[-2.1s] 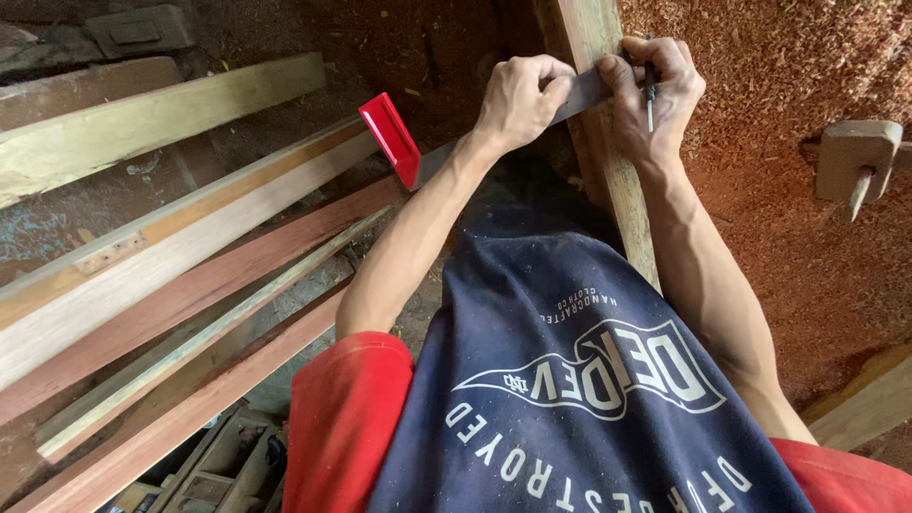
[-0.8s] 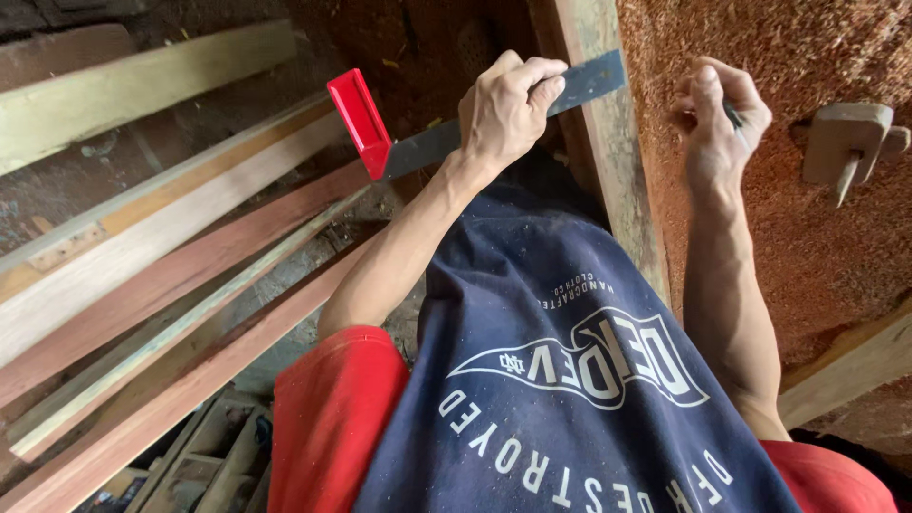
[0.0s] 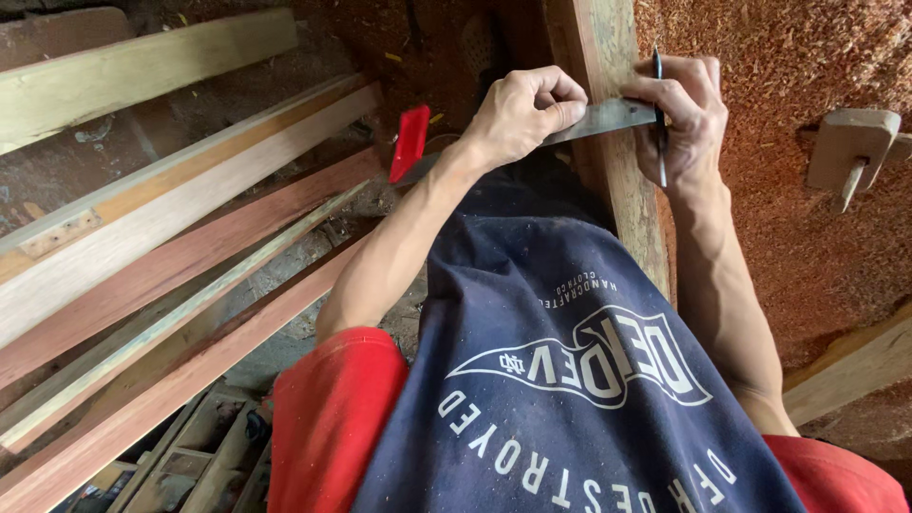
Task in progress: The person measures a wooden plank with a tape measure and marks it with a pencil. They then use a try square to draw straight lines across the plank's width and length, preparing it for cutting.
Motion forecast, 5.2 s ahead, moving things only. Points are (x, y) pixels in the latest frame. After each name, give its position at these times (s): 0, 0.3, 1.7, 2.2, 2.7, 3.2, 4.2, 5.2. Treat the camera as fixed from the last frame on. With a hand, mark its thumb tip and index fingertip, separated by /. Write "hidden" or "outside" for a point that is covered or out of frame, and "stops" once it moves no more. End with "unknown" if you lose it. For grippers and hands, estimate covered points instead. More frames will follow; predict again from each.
try square with red handle: (492, 143) (489, 121) (482, 128) (474, 129) (467, 137) stops
thin black pen: (660, 117) (673, 114) (670, 106) (709, 81) (668, 66) (654, 75) stops
left hand: (582, 109)/(578, 102) (562, 120)/(564, 105) (564, 94)/(577, 65) (563, 95)/(576, 66) (561, 95)/(575, 62) stops
right hand: (634, 94)/(631, 88) (625, 101)/(636, 118) (650, 77)/(638, 68) (673, 49)/(658, 35) (607, 69)/(603, 64) (611, 72)/(600, 69) stops

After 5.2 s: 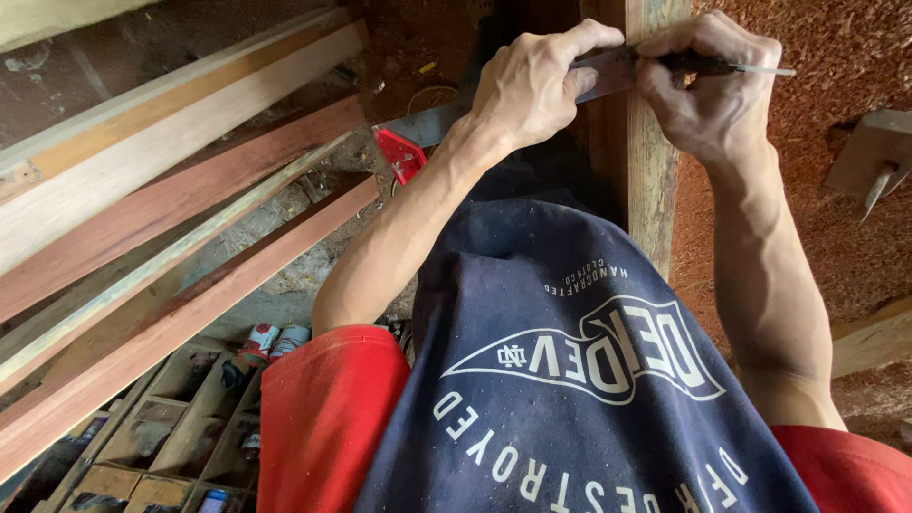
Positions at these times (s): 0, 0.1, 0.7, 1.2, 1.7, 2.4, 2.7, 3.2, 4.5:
try square with red handle: (477, 108) (477, 108) (479, 108) (476, 110) (480, 105) (490, 98) (486, 88) (494, 96) (703, 77)
thin black pen: (712, 66) (712, 65) (714, 66) (710, 68) (760, 46) (752, 132) (753, 76) (795, 62) (803, 234)
left hand: (594, 76)/(615, 33) (594, 76)/(616, 32) (595, 75)/(615, 33) (593, 79)/(615, 35) (594, 78)/(614, 37) (597, 75)/(618, 36) (594, 71)/(614, 30) (593, 73)/(610, 32) (814, 226)/(867, 208)
right hand: (666, 55)/(654, 54) (662, 54)/(655, 53) (667, 45)/(656, 45) (662, 59)/(654, 58) (687, 47)/(678, 54) (705, 102)/(708, 94) (690, 51)/(686, 45) (742, 31)/(748, 25) (819, 208)/(813, 212)

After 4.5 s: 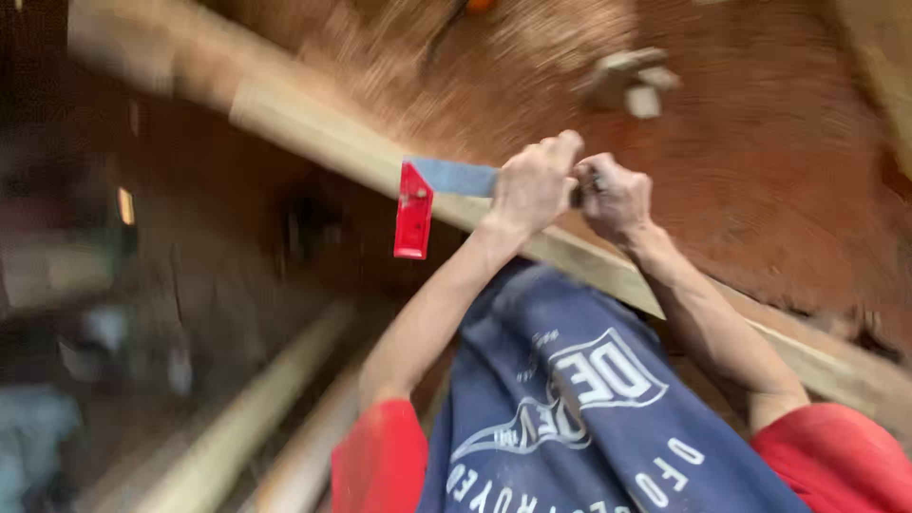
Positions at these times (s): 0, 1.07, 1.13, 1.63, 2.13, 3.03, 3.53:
try square with red handle: (470, 181) (613, 142) (613, 142) (613, 142) (613, 142) (613, 142) hidden
thin black pen: (597, 180) outside outside hidden hidden (668, 231) (694, 212)
wide tan wooden plank: (884, 78) outside outside outside outside (494, 238) (549, 213)
left hand: (575, 176)/(572, 148) (829, 113)/(825, 104) (857, 105)/(866, 90) (861, 23)/(884, 4) (797, 71)/(798, 55) (419, 216)/(488, 150) (481, 152)/(506, 148)
right hand: (579, 165)/(583, 168) outside outside outside unknown

